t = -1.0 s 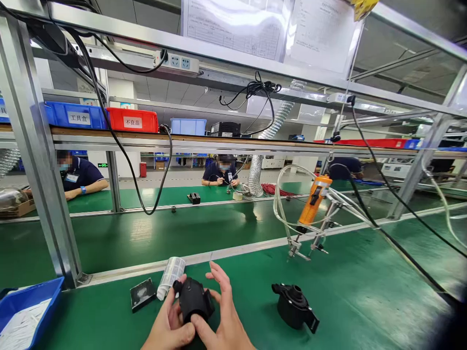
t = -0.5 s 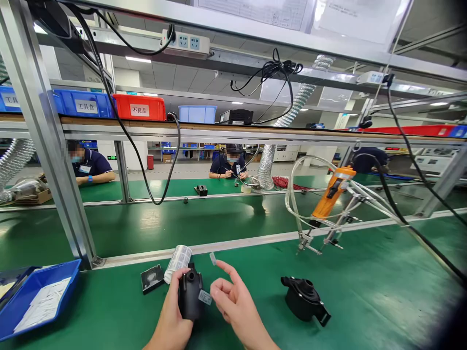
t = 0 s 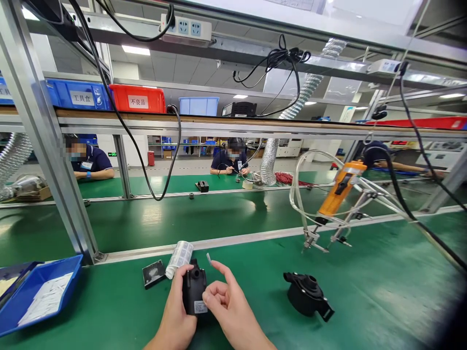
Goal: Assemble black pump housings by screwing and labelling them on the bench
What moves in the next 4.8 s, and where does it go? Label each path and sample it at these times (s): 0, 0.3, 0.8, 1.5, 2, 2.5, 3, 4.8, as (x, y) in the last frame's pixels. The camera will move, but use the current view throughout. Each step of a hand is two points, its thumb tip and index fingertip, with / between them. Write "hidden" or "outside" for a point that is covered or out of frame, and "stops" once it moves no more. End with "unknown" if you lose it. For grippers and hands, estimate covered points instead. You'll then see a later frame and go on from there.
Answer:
black pump housing: (194, 291) (194, 290) (194, 290) (193, 289) (206, 297) hidden hidden hidden
black pump housing: (306, 295) (306, 295) (306, 295) (306, 295) (306, 295) (293, 284) (199, 297) (199, 294)
small white label sticker: (209, 258) (209, 258) (209, 257) (216, 252) (209, 254) (305, 245) (218, 252) (204, 310)
left hand: (194, 310)/(193, 269) (195, 306)/(193, 269) (196, 307)/(192, 269) (203, 297)/(188, 266) (221, 347)/(201, 274) unknown
right hand: (205, 288)/(210, 264) (204, 287)/(210, 264) (204, 285)/(210, 264) (208, 288)/(214, 257) (212, 324)/(210, 257) (291, 287)/(301, 248) (230, 306)/(220, 261) (213, 308)/(212, 269)

